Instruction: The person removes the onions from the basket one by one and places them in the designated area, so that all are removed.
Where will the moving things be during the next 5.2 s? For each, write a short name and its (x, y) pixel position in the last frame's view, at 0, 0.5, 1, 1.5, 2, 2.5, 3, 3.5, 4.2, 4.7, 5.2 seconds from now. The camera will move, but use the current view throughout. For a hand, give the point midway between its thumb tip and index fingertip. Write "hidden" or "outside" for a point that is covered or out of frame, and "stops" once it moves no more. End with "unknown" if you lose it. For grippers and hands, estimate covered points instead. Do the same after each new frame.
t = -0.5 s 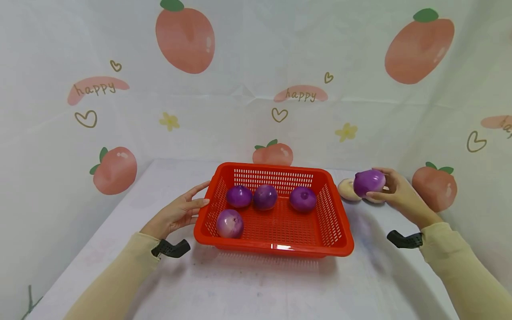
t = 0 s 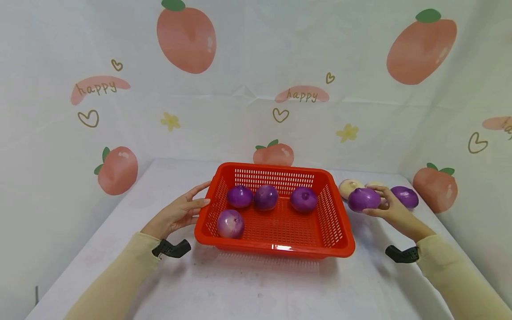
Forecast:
purple onion with pale underside: (364, 200) (359, 210) stops
right hand: (367, 199) (361, 210) (360, 211) (359, 210) (360, 210) (360, 211) (368, 204) (359, 160) (275, 161) (256, 189) (258, 198)

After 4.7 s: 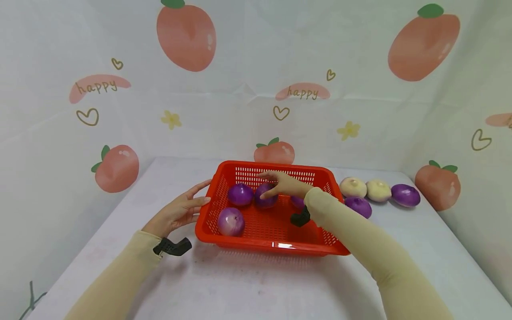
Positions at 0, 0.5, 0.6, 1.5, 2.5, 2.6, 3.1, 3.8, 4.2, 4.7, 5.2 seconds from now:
purple and white onion: (266, 196) (265, 195) (266, 195) (295, 163) (379, 169) (387, 177) (397, 196) (390, 205) (387, 210) stops
right hand: (256, 187) (258, 196) (259, 197) (293, 162) (381, 168) (391, 176) (402, 199) unknown

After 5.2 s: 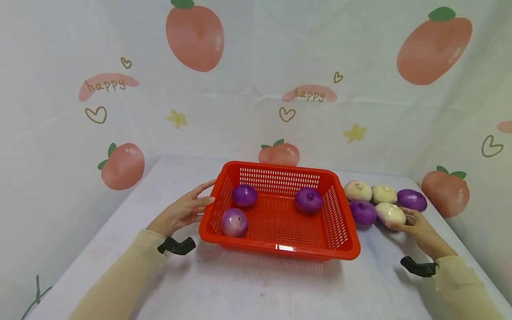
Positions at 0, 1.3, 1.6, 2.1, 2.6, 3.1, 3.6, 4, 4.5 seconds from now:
purple onion: (309, 200) (309, 200) (309, 200) (309, 200) (309, 200) (301, 202) (287, 205) (282, 208) (281, 210)
right hand: (392, 217) (387, 170) (344, 149) (303, 166) (299, 177) (295, 183) (285, 192) (278, 202) (277, 211)

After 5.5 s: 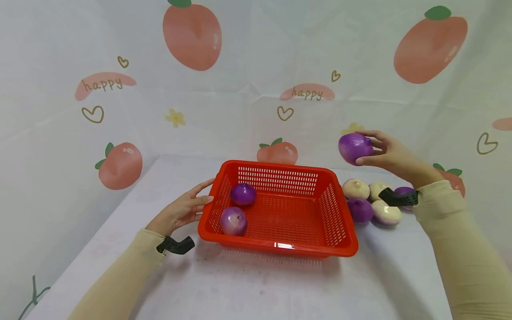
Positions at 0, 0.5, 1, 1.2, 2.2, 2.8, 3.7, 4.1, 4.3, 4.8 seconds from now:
purple onion: (355, 148) (405, 174) (417, 205) (419, 210) (417, 218) stops
right hand: (355, 147) (407, 172) (422, 205) (421, 210) stops

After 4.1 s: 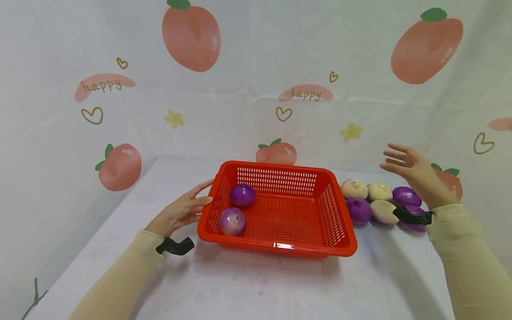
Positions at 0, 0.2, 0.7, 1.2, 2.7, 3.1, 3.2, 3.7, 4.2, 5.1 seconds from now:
lilac and white onion: (233, 221) (233, 221) (233, 221) (233, 221) (251, 201) (277, 178) (294, 170) (350, 173) (385, 195) (373, 233)
right hand: (386, 155) (349, 145) (274, 161) (234, 202) (245, 204) (272, 179) (291, 170) (351, 168) (390, 194) (374, 234)

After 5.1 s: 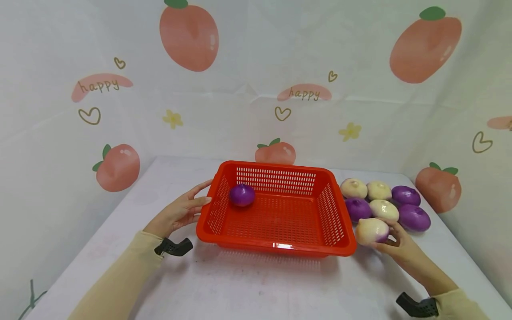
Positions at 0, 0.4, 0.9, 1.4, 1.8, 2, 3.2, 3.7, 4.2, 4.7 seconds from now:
right hand: (374, 233) (370, 236) (368, 240) (369, 241) (369, 241) (369, 239) (279, 162) (246, 189) (239, 196) (241, 195)

